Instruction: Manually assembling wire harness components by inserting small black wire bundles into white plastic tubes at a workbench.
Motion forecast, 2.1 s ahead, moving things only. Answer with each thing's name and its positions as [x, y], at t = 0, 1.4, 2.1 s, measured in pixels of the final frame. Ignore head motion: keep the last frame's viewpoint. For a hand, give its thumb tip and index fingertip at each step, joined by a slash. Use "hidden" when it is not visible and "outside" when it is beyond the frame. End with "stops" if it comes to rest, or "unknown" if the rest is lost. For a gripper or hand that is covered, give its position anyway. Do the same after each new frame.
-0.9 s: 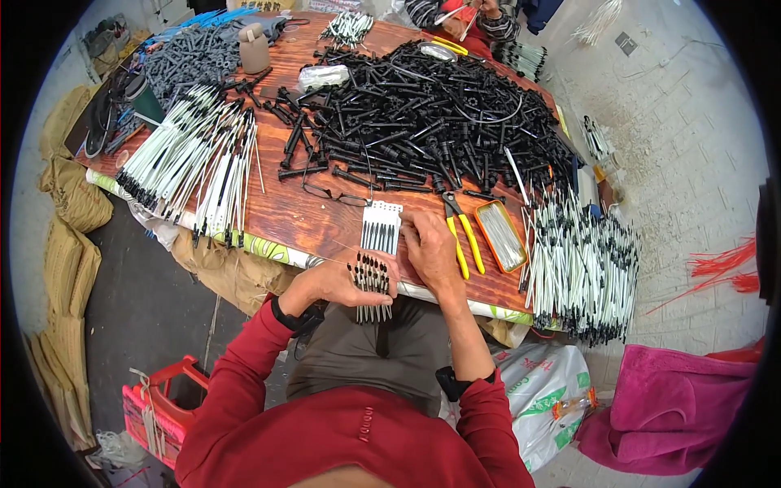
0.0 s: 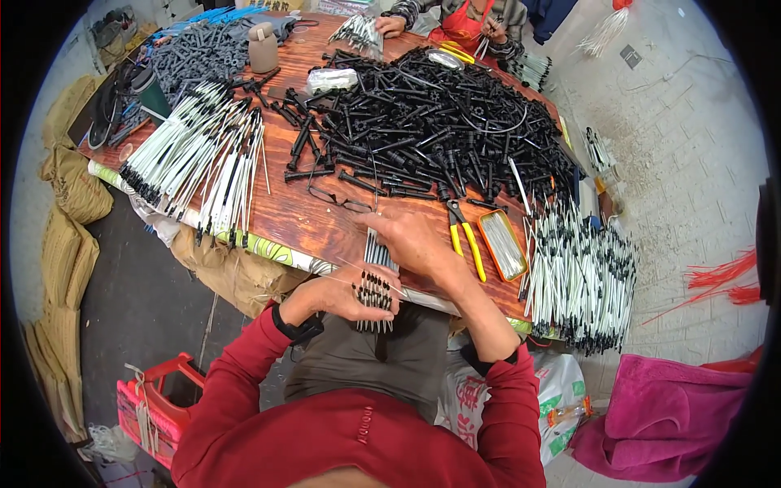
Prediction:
bundle of white ribs with black tips: [377, 276] [389, 332] [376, 341]
left hand: [389, 317]/[393, 309] [390, 365]/[405, 345] [375, 326]/[380, 300]
right hand: [385, 232]/[372, 219] [373, 377]/[355, 335] [376, 314]/[358, 310]

